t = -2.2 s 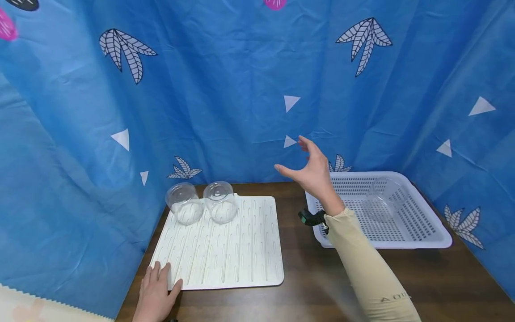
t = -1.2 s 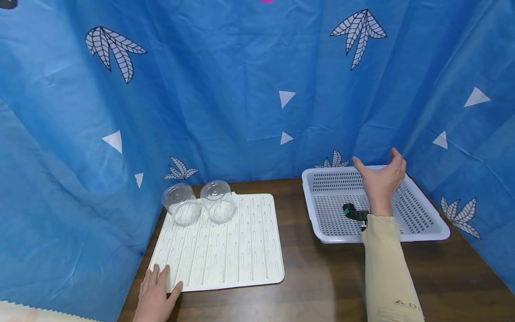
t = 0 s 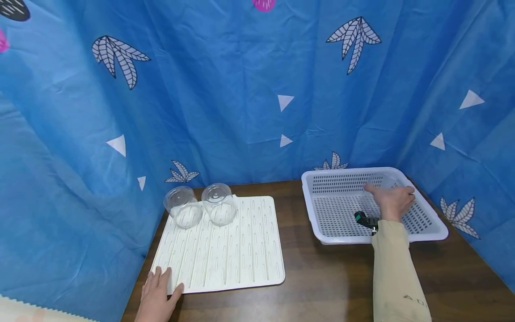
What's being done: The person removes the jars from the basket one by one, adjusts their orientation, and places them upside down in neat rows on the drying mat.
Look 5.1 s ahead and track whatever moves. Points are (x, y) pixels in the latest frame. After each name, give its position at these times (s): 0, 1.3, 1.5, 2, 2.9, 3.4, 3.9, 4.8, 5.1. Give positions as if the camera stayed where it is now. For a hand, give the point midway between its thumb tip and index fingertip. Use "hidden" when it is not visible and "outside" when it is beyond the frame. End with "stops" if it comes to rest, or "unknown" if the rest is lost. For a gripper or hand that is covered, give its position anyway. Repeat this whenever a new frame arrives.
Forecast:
clear plastic jar: (379, 194) (380, 195) (381, 193) (386, 185) (380, 163) (358, 161) (319, 172) (286, 188) (283, 192)
left hand: (172, 282) (170, 283) (170, 283) (171, 282) (188, 235) (201, 219) (221, 205) (261, 194) (265, 195)
right hand: (394, 187) (391, 191) (392, 189) (394, 179) (384, 155) (355, 156) (311, 170) (267, 192) (270, 195)

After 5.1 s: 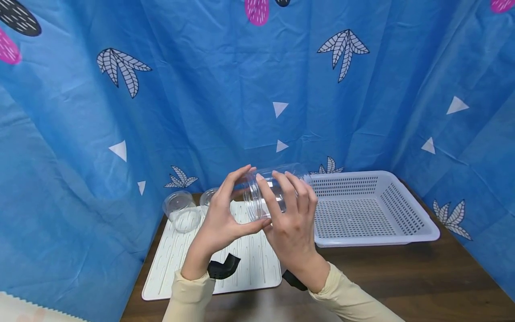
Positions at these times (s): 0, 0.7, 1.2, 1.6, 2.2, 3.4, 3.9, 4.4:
clear plastic jar: (276, 191) (274, 194) (269, 196) (270, 203) (270, 205) (261, 196) (260, 191) (250, 190)
left hand: (259, 195) (257, 200) (249, 202) (249, 206) (249, 207) (230, 210) (217, 229) (199, 247)
right hand: (264, 195) (257, 201) (268, 203) (289, 196) (288, 201) (276, 190) (263, 188) (250, 186)

